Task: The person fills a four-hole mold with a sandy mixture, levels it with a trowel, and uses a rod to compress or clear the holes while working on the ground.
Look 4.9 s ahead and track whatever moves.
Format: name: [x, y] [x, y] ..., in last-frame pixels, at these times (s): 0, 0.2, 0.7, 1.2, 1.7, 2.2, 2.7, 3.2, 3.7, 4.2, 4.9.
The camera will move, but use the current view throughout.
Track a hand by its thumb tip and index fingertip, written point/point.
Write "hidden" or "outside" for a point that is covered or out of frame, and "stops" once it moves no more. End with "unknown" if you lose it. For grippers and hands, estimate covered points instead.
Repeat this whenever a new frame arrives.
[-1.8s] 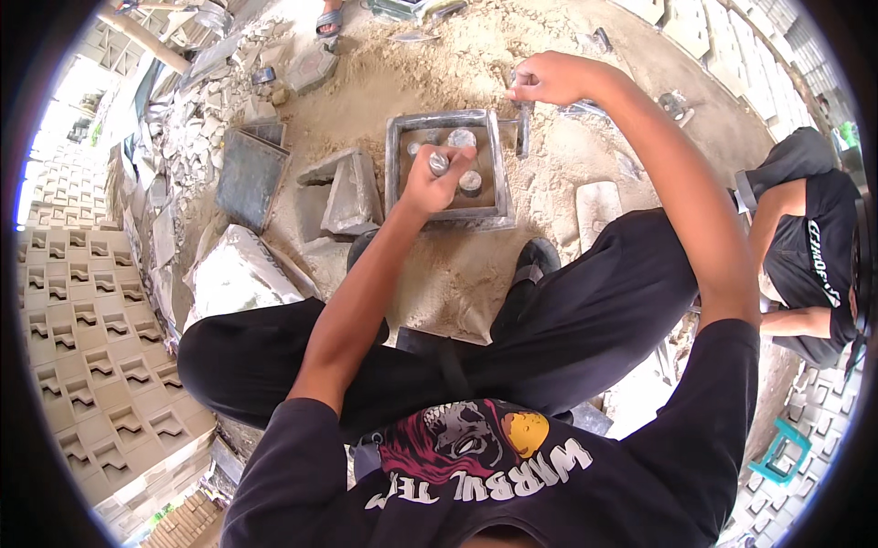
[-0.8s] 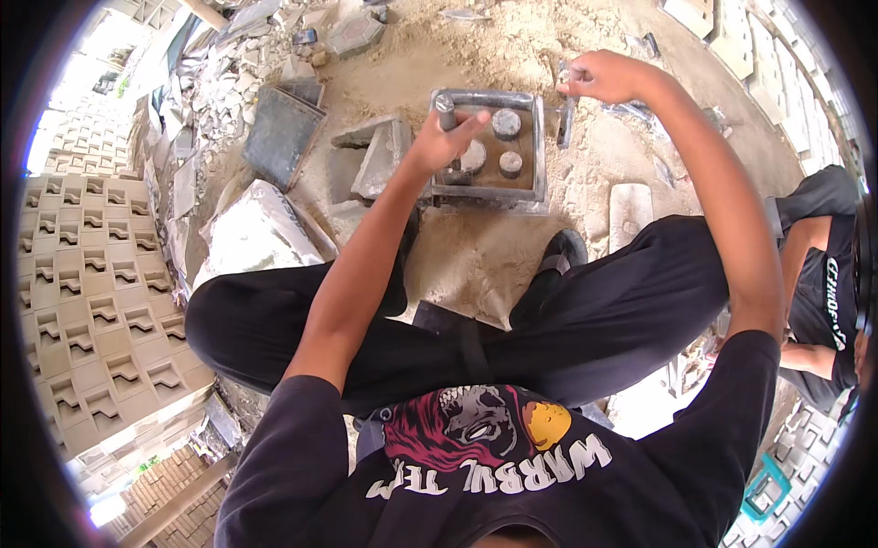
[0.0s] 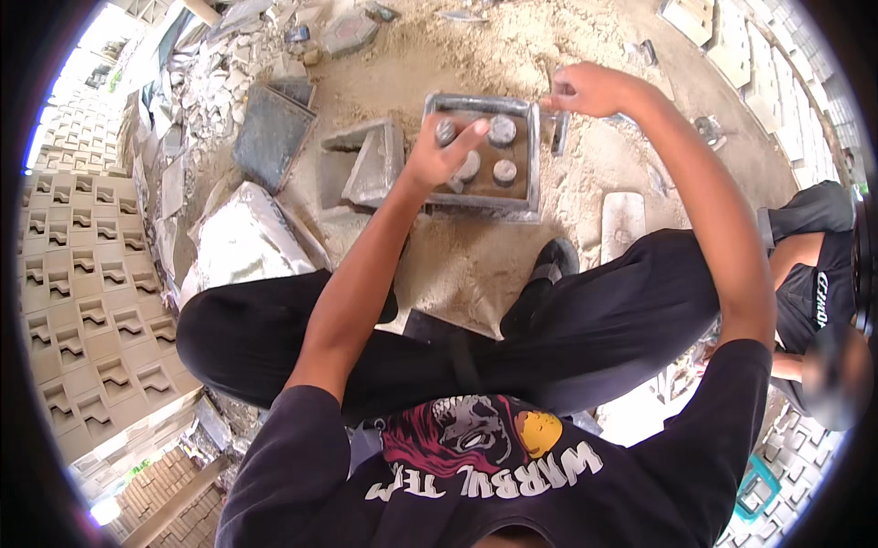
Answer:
metal tamping rod with a flat rectangular head: [449, 148] [431, 150] [422, 154] [400, 139] [411, 145] [418, 150] [437, 139] [440, 139] [480, 158] [476, 155] [484, 154]
left hand: [481, 122]/[459, 157] [437, 90]/[434, 125] [428, 92]/[425, 128] [400, 84]/[394, 116] [396, 83]/[400, 114] [424, 101]/[423, 138] [450, 101]/[455, 129] [453, 101]/[454, 145] [510, 129]/[498, 165] stops

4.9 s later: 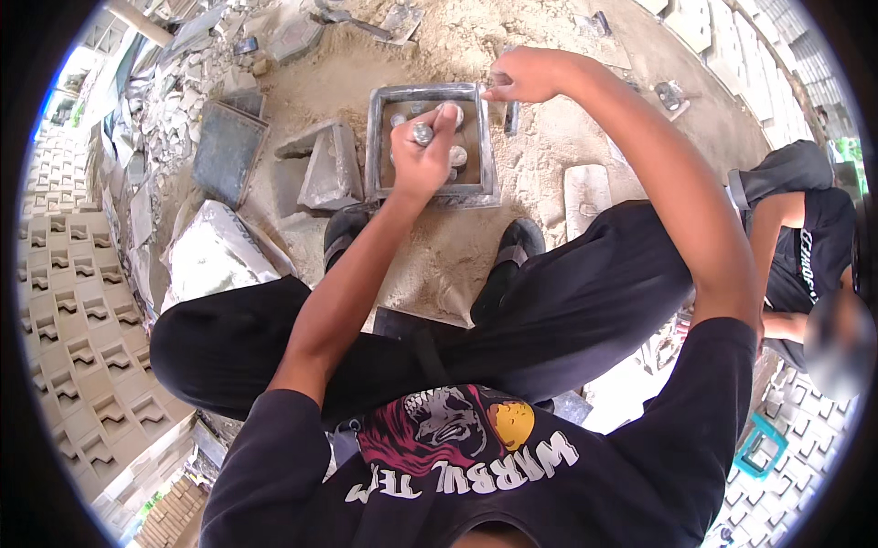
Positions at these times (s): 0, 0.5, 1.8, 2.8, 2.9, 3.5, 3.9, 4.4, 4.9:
metal tamping rod with a flat rectangular head: [427, 140] [436, 147] [414, 137] [437, 139] [436, 137] [451, 115] [449, 104] [428, 91] [402, 101]
left hand: [452, 107]/[445, 143] [465, 118]/[453, 153] [431, 112]/[426, 126] [392, 151]/[373, 145] [392, 152]/[373, 146] [386, 150]/[372, 144] [382, 154]/[368, 150] [387, 153]/[374, 150] [390, 153]/[376, 150]
right hand: [488, 100]/[519, 91] [484, 98]/[516, 87] [467, 146]/[474, 114] [406, 91]/[432, 113] [404, 93]/[429, 114] [415, 70]/[424, 84] [422, 50]/[427, 71] [407, 31]/[413, 62] [376, 64]/[387, 86]

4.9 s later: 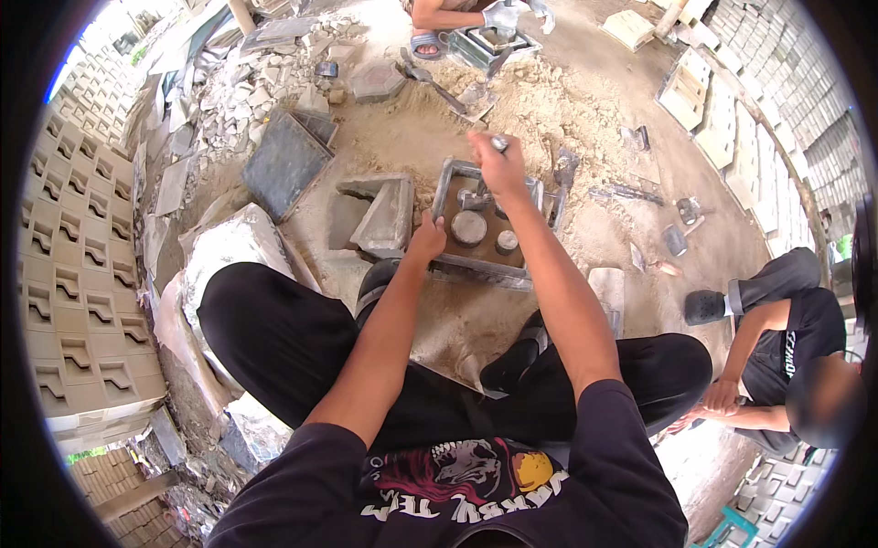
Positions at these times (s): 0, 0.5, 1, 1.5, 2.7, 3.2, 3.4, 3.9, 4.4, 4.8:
metal tamping rod with a flat rectangular head: [484, 178] [453, 165] [482, 141] [499, 142] [502, 120] [495, 133] [493, 144] [499, 154] [504, 177] [575, 183]
left hand: [443, 218]/[429, 211] [442, 217]/[429, 210] [445, 220]/[431, 215] [443, 220]/[428, 213] [442, 221]/[427, 217] [443, 219]/[428, 215] [442, 220]/[430, 218] [444, 219]/[430, 216] [443, 219]/[429, 216] [458, 196]/[441, 187]
right hand: [473, 137]/[475, 160] [433, 119]/[444, 137] [492, 80]/[485, 104] [518, 76]/[508, 105] [498, 60]/[515, 84] [486, 71]/[488, 99] [481, 90]/[489, 113] [479, 123]/[493, 140] [483, 143]/[484, 152] [602, 106]/[588, 139]

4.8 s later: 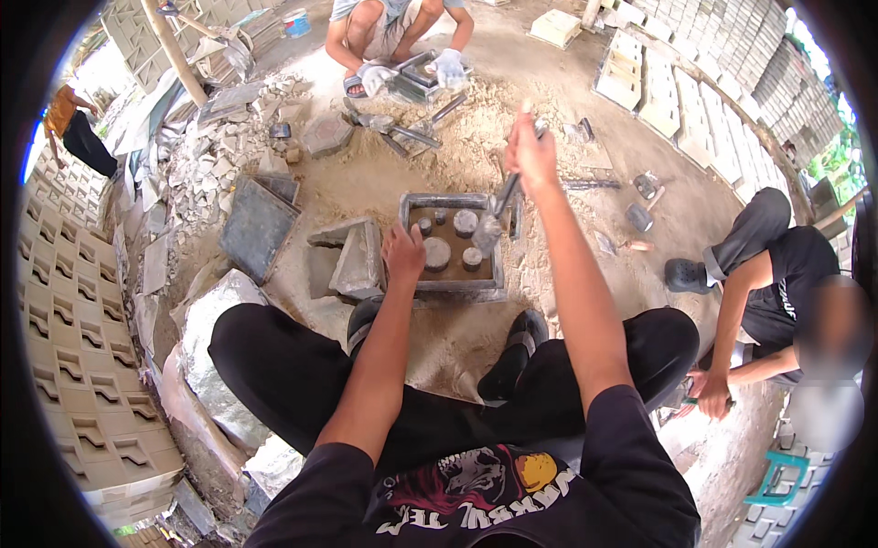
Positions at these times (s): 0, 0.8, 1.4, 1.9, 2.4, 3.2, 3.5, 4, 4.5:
metal tamping rod with a flat rectangular head: [508, 188] [523, 226] [514, 262] [520, 269] stops
square-bladed metal trowel: [517, 207] [517, 207] [517, 207] [516, 163] [521, 152] [528, 160] [519, 201] [505, 229] [497, 230]
left hand: [416, 228]/[399, 223] [461, 235]/[451, 211] [467, 235]/[463, 212] [469, 236]/[464, 212] [469, 237]/[465, 213] [468, 233]/[463, 211] [467, 215]/[458, 199] [501, 205]/[490, 190] [499, 239]/[488, 219]
right hand: [520, 110]/[516, 145] [513, 225]/[524, 227] [507, 256]/[517, 255] [512, 216]/[523, 221] [528, 197]/[534, 210] [531, 193]/[528, 206] [524, 231]/[518, 247] [499, 260]/[507, 269] [505, 278]/[522, 280]

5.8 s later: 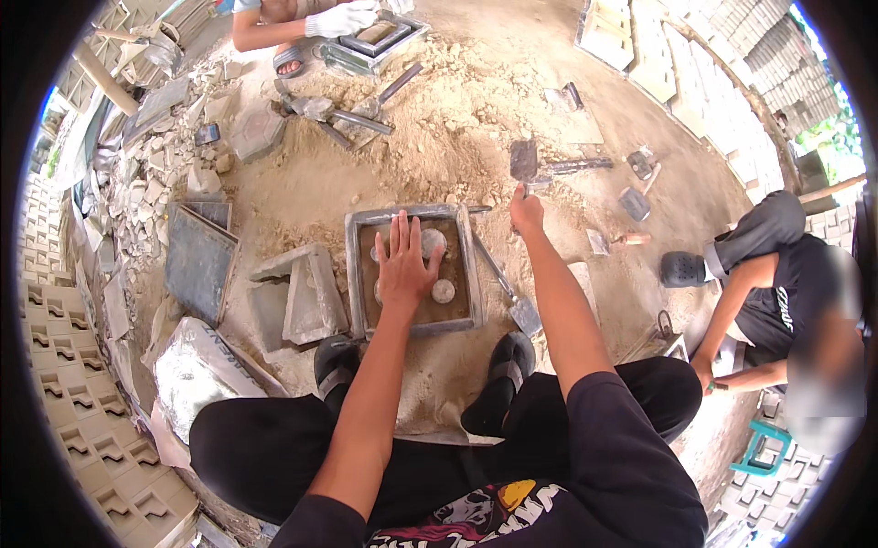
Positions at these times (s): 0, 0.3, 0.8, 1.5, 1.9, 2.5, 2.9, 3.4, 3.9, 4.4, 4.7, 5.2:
square-bladed metal trowel: [524, 167] [490, 168] [499, 164] [512, 152] [484, 169] [489, 171] [515, 148] [481, 174] [487, 177] [425, 244] [397, 288] [434, 305]
left hand: [439, 248]/[413, 218] [441, 250]/[414, 221] [432, 240]/[410, 214] [396, 225]/[375, 205] stops
right hand: [517, 182]/[514, 210] [494, 184]/[498, 209] [512, 180]/[512, 205] [526, 178]/[539, 187] [492, 183]/[504, 208] [503, 189]/[513, 209] [522, 178]/[532, 193] [486, 184]/[501, 208] [501, 187]/[517, 213] [419, 262]/[439, 287] [414, 301]/[439, 324] [462, 337]/[490, 344]

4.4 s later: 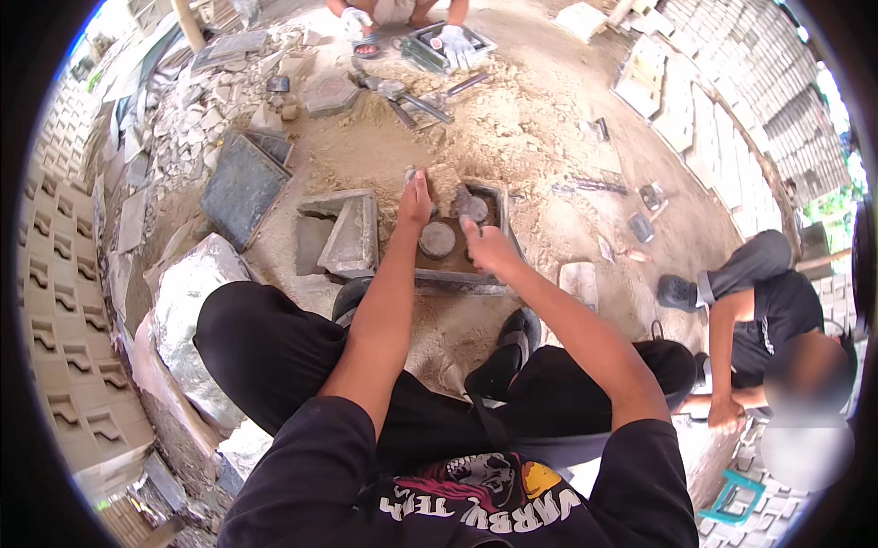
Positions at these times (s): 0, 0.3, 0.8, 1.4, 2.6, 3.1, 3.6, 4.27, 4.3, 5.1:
square-bladed metal trowel: [471, 210] [441, 239] [474, 252] [512, 234] [542, 177] [525, 180] [521, 194] [519, 230] [524, 227] [573, 177]
left hand: [416, 175]/[426, 171] [412, 201]/[421, 199] [424, 258]/[423, 253] [435, 262]/[413, 242] [452, 230]/[433, 202] [451, 230]/[434, 203] [439, 213]/[430, 196] [482, 275]/[473, 245] [482, 274]/[473, 244] [475, 267]/[460, 258]
right hand: [464, 222]/[473, 250] [453, 251]/[468, 279] [493, 282]/[512, 299] [537, 260]/[559, 269] [544, 192]/[546, 214] [530, 190]/[524, 209] [539, 210]/[551, 235] [560, 252]/[577, 235] [566, 251]/[583, 235] [610, 209]/[630, 204]

